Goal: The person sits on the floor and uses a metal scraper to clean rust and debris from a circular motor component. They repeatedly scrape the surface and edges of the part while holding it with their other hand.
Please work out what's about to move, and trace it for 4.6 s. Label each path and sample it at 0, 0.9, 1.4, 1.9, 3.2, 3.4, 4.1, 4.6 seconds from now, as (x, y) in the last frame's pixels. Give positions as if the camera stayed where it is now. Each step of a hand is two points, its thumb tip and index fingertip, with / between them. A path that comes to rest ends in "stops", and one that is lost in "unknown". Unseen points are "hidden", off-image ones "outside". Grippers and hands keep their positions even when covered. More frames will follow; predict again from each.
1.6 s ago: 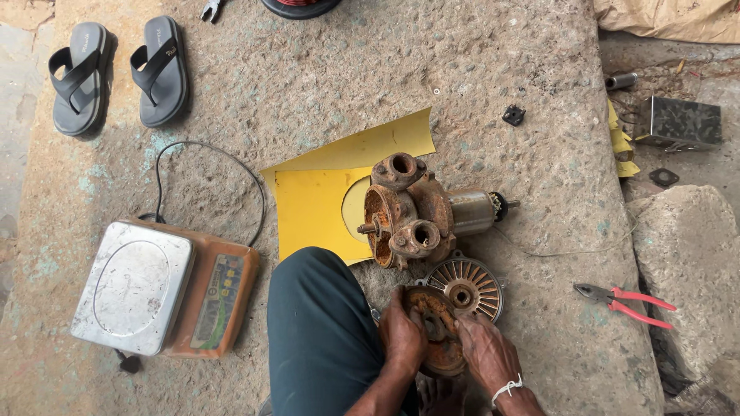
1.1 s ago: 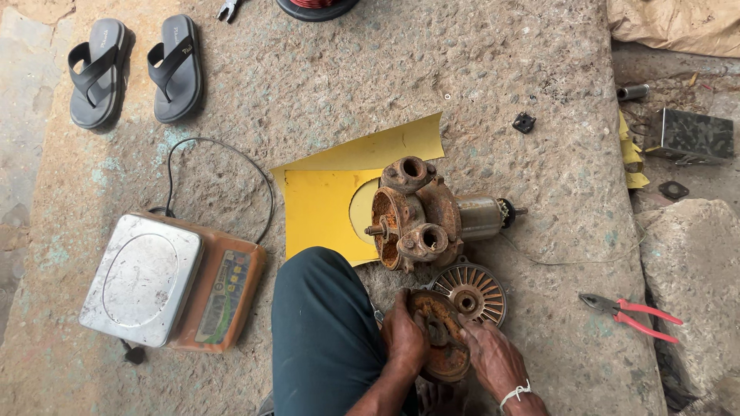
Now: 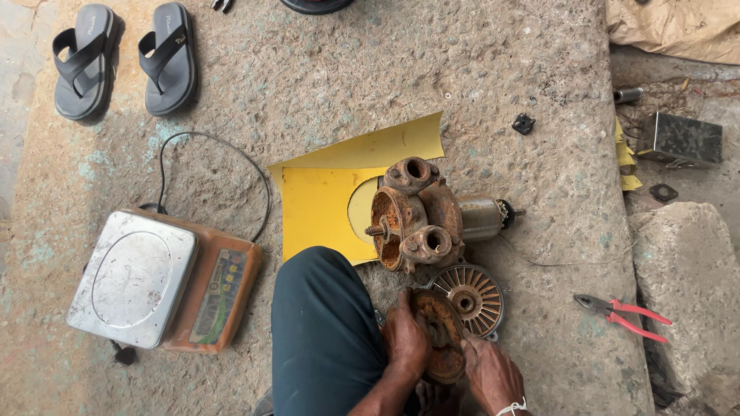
rusty round pump cover plate: (437, 335) (436, 332) (435, 335) (433, 335) (454, 343) (477, 354) stops
flat metal scraper blade: hidden hidden hidden hidden (516, 332) (548, 340) (564, 348) (561, 341)
left hand: (418, 313)/(405, 288) (414, 314)/(402, 289) (414, 316)/(402, 293) (413, 314)/(399, 289) (446, 321)/(424, 298) (469, 330)/(453, 302) (476, 330)/(466, 313) (478, 329)/(463, 314)
right hand: (466, 345)/(471, 339) (466, 335)/(464, 320) (460, 327)/(456, 310) (465, 331)/(460, 313) (513, 341)/(513, 340) (545, 343)/(544, 338) (567, 354)/(565, 350) (561, 356)/(563, 351)

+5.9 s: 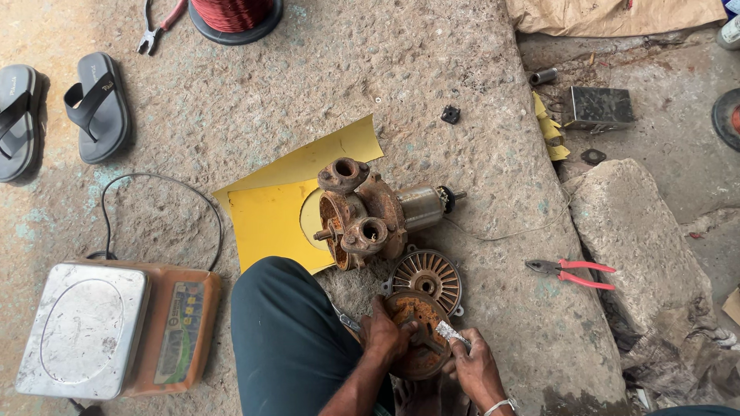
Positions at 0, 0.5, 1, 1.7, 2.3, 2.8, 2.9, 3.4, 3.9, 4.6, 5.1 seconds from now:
rusty round pump cover plate: (416, 334) (418, 317) (410, 296) (418, 290) stops
flat metal scraper blade: (451, 334) (452, 322) (457, 299) (450, 298) (445, 289) (436, 277) (435, 277) (444, 287) (436, 277) (442, 287) (443, 288)
left hand: (418, 327)/(376, 296) (418, 308)/(381, 280) (424, 314)/(387, 267) (445, 318)/(400, 255) (443, 323)/(401, 251) (443, 325)/(400, 254) (443, 325)/(400, 255) (442, 326)/(401, 255) (443, 328)/(401, 256) (442, 328)/(401, 254) (443, 322)/(399, 254)
right hand: (452, 338)/(455, 340) (455, 327)/(456, 328) (466, 303)/(466, 296) (451, 308)/(455, 291) (451, 303)/(448, 278) (447, 299)/(442, 276) (448, 297)/(441, 273) (453, 299)/(442, 273) (450, 292)/(439, 271) (451, 299)/(444, 275) (444, 300)/(447, 280)

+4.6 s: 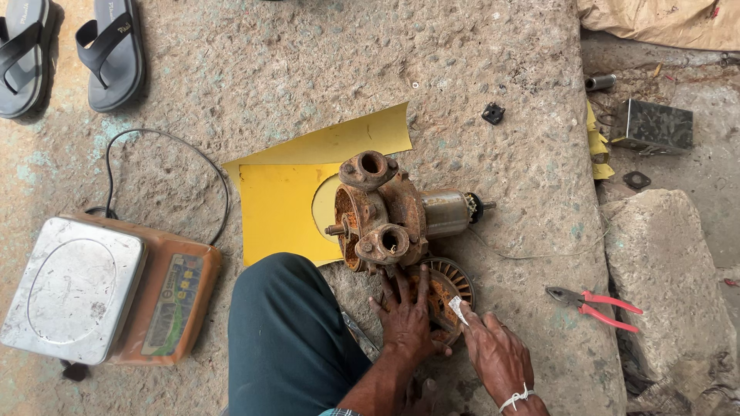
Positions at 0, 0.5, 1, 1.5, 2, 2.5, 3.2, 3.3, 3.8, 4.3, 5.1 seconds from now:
flat metal scraper blade: (459, 310) (460, 311) (446, 293) (458, 304) (464, 309) (469, 323) (458, 297) (466, 308) (495, 302) (472, 311) (463, 284)
right hand: (467, 326)/(464, 297) (460, 326)/(466, 303) (453, 315)/(457, 292) (466, 320)/(463, 291) (469, 323)/(466, 295) (471, 334)/(479, 313) (459, 310)/(469, 295) (463, 314)/(473, 302) (502, 309)/(497, 309) (473, 317)/(482, 317) (461, 296)/(472, 291)

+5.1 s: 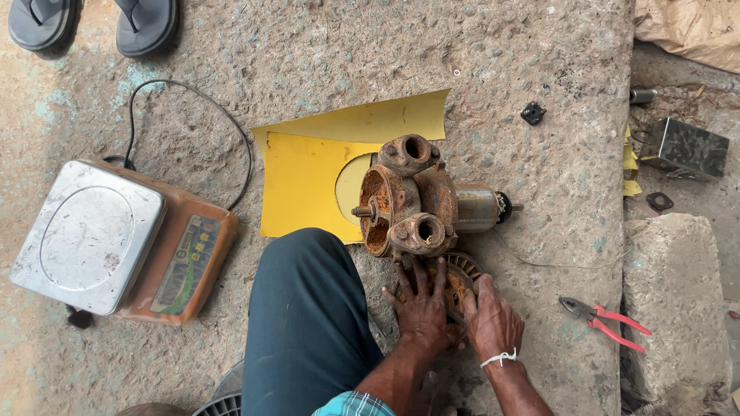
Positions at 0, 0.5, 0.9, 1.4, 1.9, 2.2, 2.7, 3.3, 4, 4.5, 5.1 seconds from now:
rusty round pump cover plate: (444, 300) (445, 300) (446, 300) (445, 296) (444, 298) (445, 299) (447, 301) (442, 314) (412, 357) (384, 365) (407, 338)
flat metal scraper blade: (474, 289) (474, 298) (473, 295) (479, 309) (469, 288) (479, 315) (489, 341) (484, 349) hidden hidden hidden
round finned motor end cover: (460, 269) (460, 269) (460, 269) (460, 269) (460, 269) (460, 269) (460, 269) (460, 269) (444, 308) (470, 317) (498, 292)
left hand: (462, 348)/(438, 259) (459, 350)/(439, 262) (458, 349)/(440, 263) (457, 348)/(438, 262) (461, 345)/(436, 262) (457, 347)/(438, 261) (461, 349)/(438, 259) (437, 298)/(394, 277) (423, 361)/(406, 348) (364, 312)/(343, 297) (336, 241)/(320, 240)
right hand: (471, 300)/(482, 297) (467, 306)/(483, 292) (467, 302)/(484, 282) (471, 310)/(485, 295) (471, 304)/(476, 283) (471, 322)/(482, 318) (488, 335)/(498, 335) (489, 348)/(483, 347) (448, 340)/(440, 331) (405, 291)/(404, 284) (429, 221)/(429, 214)

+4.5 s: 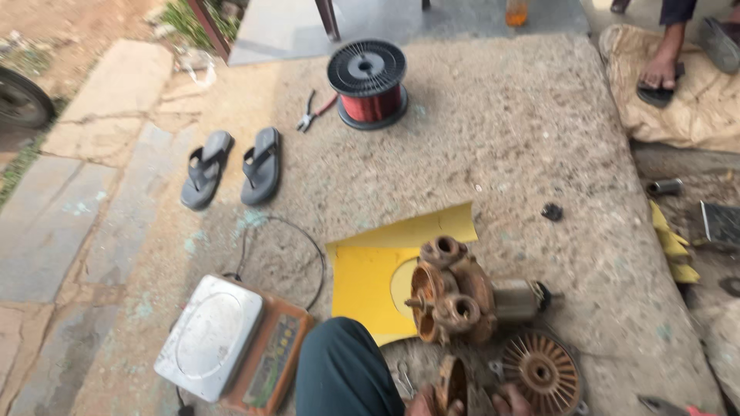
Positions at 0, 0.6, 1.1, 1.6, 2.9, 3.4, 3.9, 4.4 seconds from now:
rusty round pump cover plate: (452, 387) (473, 379) (486, 374) (492, 379) (501, 381) stops
flat metal scraper blade: hidden hidden (532, 387) (536, 409) outside (523, 413) outside (523, 403)
round finned motor end cover: (539, 372) (562, 345) (581, 323) stops
left hand: (430, 339)/(412, 332) (403, 289)/(391, 293) (477, 363)/(468, 359) (494, 399)/(463, 335) (491, 366)/(463, 338) (496, 388)/(473, 337) stops
right hand: (468, 344)/(467, 339) (479, 277)/(479, 272) (548, 391)/(548, 386) outside/(537, 404) outside outside outside (528, 413)/(533, 412)

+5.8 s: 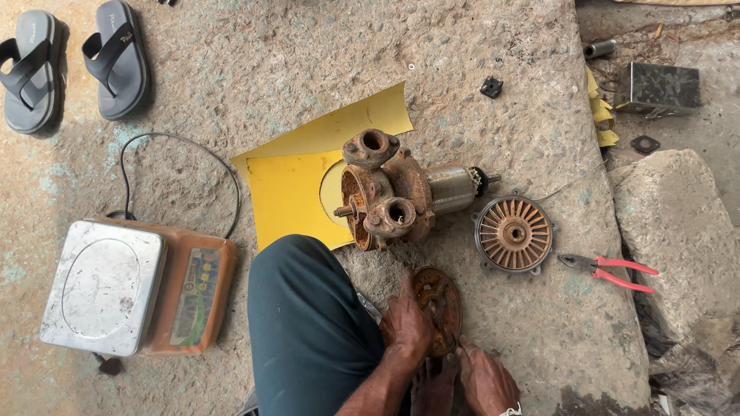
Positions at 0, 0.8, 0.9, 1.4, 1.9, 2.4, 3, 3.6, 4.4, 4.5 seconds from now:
rusty round pump cover plate: (435, 311) (435, 308) (436, 311) (435, 310) (435, 309) (441, 314) (450, 307) (462, 295) stops
flat metal scraper blade: (458, 343) (459, 329) (460, 328) (460, 319) (483, 312) (488, 328) (469, 309) hidden hidden hidden
left hand: (428, 311)/(407, 270) (429, 310)/(407, 269) (427, 311)/(407, 268) (429, 311)/(408, 269) (426, 310)/(407, 270) (437, 295)/(411, 289) (441, 268)/(431, 263) (456, 261)/(447, 252) stops
right hand: (461, 347)/(465, 339) (461, 328)/(465, 331) (461, 321)/(464, 326) (470, 326)/(468, 308) (484, 317)/(489, 310) (478, 328)/(486, 329) (473, 317)/(482, 308) (476, 316)/(479, 317) (477, 311)/(478, 293) (475, 312)/(480, 309)

